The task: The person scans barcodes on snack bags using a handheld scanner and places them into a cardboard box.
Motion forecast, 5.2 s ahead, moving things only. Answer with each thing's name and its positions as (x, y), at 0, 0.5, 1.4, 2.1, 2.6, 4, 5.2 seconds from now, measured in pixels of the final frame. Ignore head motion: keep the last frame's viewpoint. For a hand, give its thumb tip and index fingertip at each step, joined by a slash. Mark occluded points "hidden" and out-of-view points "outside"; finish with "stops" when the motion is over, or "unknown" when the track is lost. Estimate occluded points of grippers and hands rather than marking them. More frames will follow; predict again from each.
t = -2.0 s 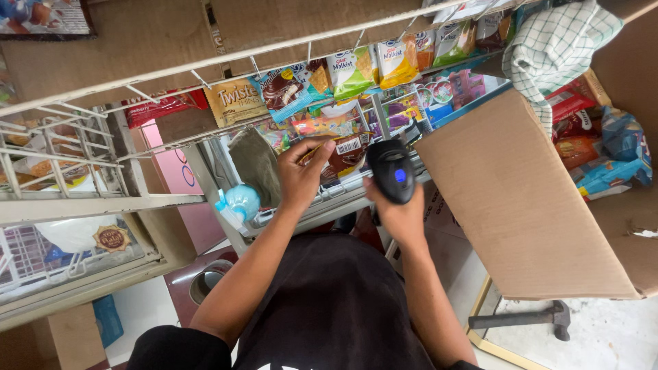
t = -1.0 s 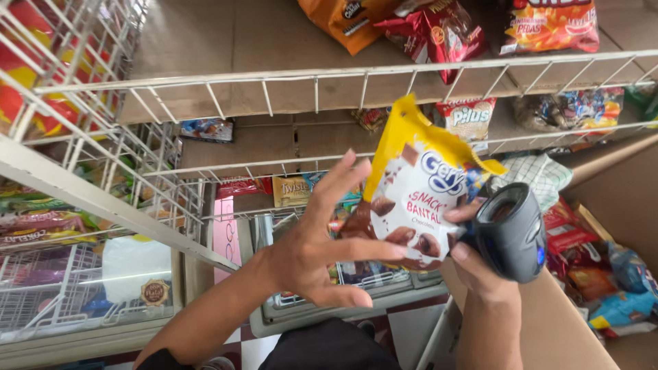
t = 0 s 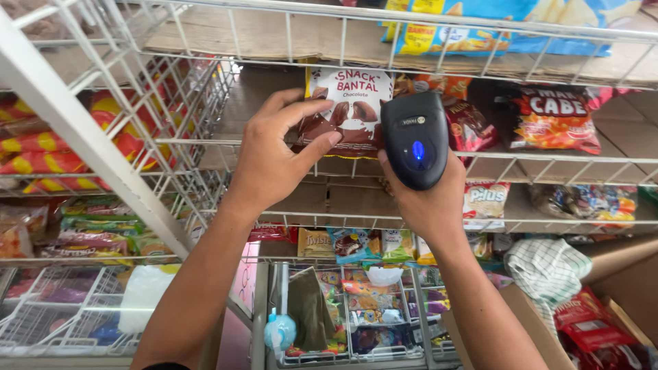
black handheld barcode scanner: (414, 139) (349, 137) (588, 340) outside outside (537, 331) (427, 327)
yellow and brown Gery Snack Bantal bag: (347, 108) (311, 95) hidden hidden hidden hidden hidden
blue Crunchy corn chips bag: hidden hidden hidden outside outside (436, 293) (379, 305)
left hand: (335, 135)/(327, 99) (299, 119)/(287, 105) (523, 308)/(533, 299) (540, 360)/(550, 364) (554, 353)/(555, 357) (412, 246)/(409, 244) (365, 310)/(380, 299)
right hand: (380, 156)/(393, 135) (331, 161)/(343, 127) outside/(589, 328) outside outside (490, 334)/(510, 322) (398, 331)/(413, 322)

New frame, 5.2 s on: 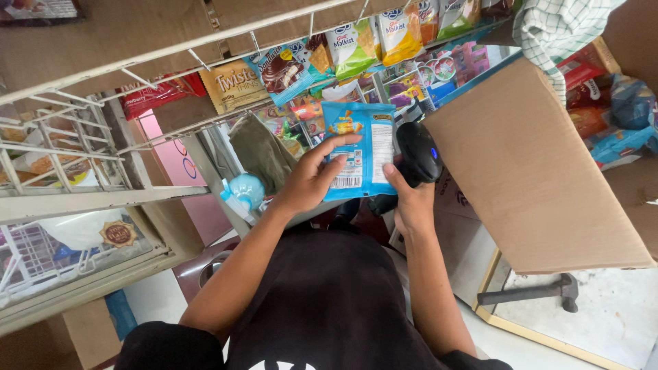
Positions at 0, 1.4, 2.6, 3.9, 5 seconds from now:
black handheld barcode scanner: (417, 154) (430, 164) (380, 206) (428, 176) hidden
blue Crunchy corn chips bag: (359, 149) (368, 150) (372, 127) (384, 140) hidden
left hand: (345, 160)/(358, 142) (345, 178)/(368, 136) (365, 172)/(373, 136) (375, 182)/(366, 134) unknown
right hand: (385, 169)/(400, 154) (390, 177)/(410, 159) (360, 221)/(360, 222) (387, 174)/(407, 151) unknown

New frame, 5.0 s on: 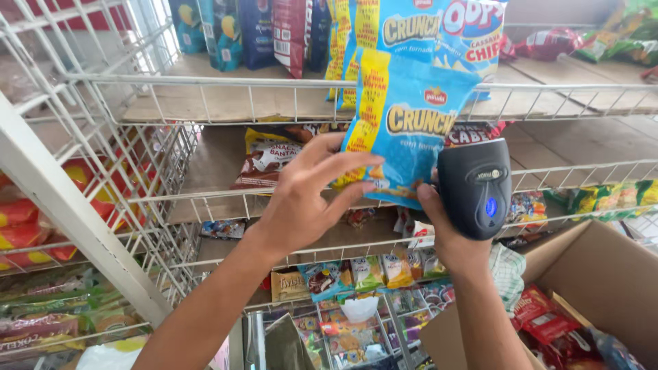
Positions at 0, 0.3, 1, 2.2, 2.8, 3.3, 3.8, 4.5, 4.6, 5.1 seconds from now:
black handheld barcode scanner: (474, 188) (449, 114) (383, 54) (518, 249) outside (633, 357) (638, 360) outside (657, 326) (469, 320)
blue Crunchy corn chips bag: (406, 125) (394, 26) outside hidden hidden hidden hidden hidden hidden hidden
red and white Pilus snack bag: hidden hidden hidden outside outside outside outside (550, 276) (526, 282) (421, 307)
left hand: (370, 190)/(376, 157) (345, 91)/(324, 43) (357, 65)/outside (490, 265)/(486, 243) (575, 352)/(572, 344) outside outside (517, 281)/(524, 274) (494, 289)/(499, 275) (416, 326)/(422, 305)
right hand: (423, 192)/(438, 174) (393, 131)/(413, 100) (344, 85)/(347, 67) (500, 276)/(511, 235) outside/(630, 364) outside/(645, 350) outside/(649, 356) (628, 339)/(635, 316) (599, 330)/(601, 293) (435, 328)/(452, 305)

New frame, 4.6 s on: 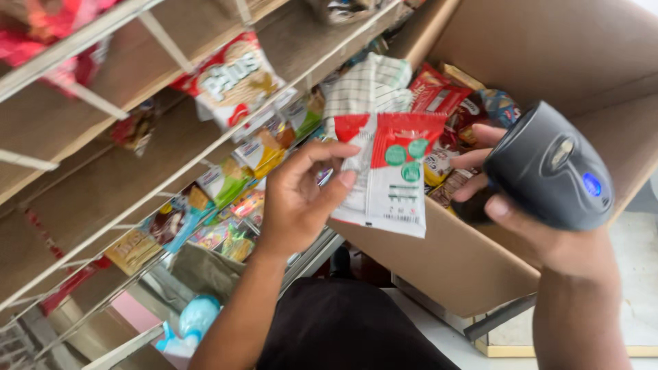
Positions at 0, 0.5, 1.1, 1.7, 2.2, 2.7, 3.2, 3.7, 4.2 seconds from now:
black handheld barcode scanner: (550, 168) (338, 220) (302, 260) (306, 275) (290, 306) (300, 301) (331, 257) (342, 219) (350, 101)
red and white Pilus snack bag: (382, 173) (267, 255) (233, 306) (227, 291) (211, 277) (215, 274) (259, 282) (244, 217) (252, 113)
left hand: (353, 180)/(355, 158) (272, 274)/(273, 241) (252, 332)/(248, 293) (250, 327)/(237, 280) (251, 300)/(227, 260) (258, 296)/(231, 260) (267, 298)/(252, 266) (257, 229)/(241, 203) (241, 157)/(230, 146)
right hand: (480, 196)/(485, 132) (305, 247)/(317, 207) (270, 282)/(282, 252) (275, 304)/(284, 273) (279, 331)/(283, 320) (283, 328)/(289, 320) (293, 279)/(304, 252) (305, 234)/(317, 201) (308, 131)/(319, 107)

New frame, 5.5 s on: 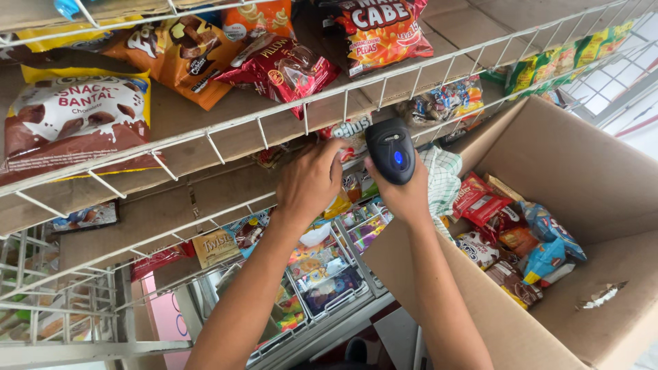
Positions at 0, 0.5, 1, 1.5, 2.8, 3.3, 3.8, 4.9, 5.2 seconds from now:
black handheld barcode scanner: (391, 151) (383, 152) (382, 156) (528, 211) (562, 245) (528, 224) (527, 218) (536, 271) (551, 249)
red and white Pilus snack bag: (347, 136) (349, 141) (352, 136) (363, 144) stops
white and green checkered cloth: (442, 180) (442, 180) (442, 180) hidden (520, 220) (422, 154) (429, 157) (436, 156) (436, 156)
yellow and brown Gery Snack Bantal bag: (477, 249) (477, 249) (477, 249) (477, 249) (477, 249) (477, 249) (477, 249) (461, 252) (474, 255)
left hand: (339, 158)/(343, 148) (348, 157)/(342, 125) (344, 162)/(346, 143) (434, 209)/(438, 202) (517, 205)/(513, 203) (408, 193)/(419, 175) (438, 201)/(445, 170) (441, 271)/(442, 269) (480, 251)/(484, 253)
right hand: (367, 163)/(383, 151) (363, 165)/(385, 145) (366, 175)/(379, 152) (482, 237)/(492, 199) (565, 262)/(561, 229) (505, 243)/(504, 202) (506, 238)/(512, 210) (558, 274)/(539, 258) (570, 266)/(560, 241)

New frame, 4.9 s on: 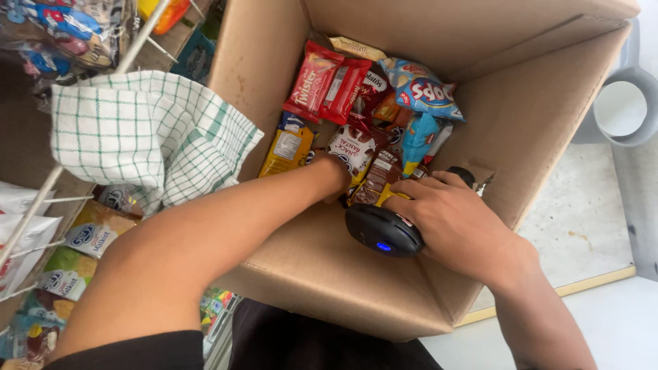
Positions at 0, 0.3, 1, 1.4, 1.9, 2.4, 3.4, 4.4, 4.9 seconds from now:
black handheld barcode scanner: (383, 230) (393, 197) (330, 254) outside outside outside outside outside outside
yellow and brown Gery Snack Bantal bag: (352, 150) (353, 170) (163, 312) (41, 345) outside outside outside outside outside
left hand: (331, 193)/(334, 186) (352, 170)/(359, 168) (13, 348)/(33, 360) outside outside outside outside outside unknown
right hand: (411, 223)/(387, 205) (420, 214)/(404, 180) (275, 293)/(265, 222) outside/(123, 363) outside outside outside outside outside

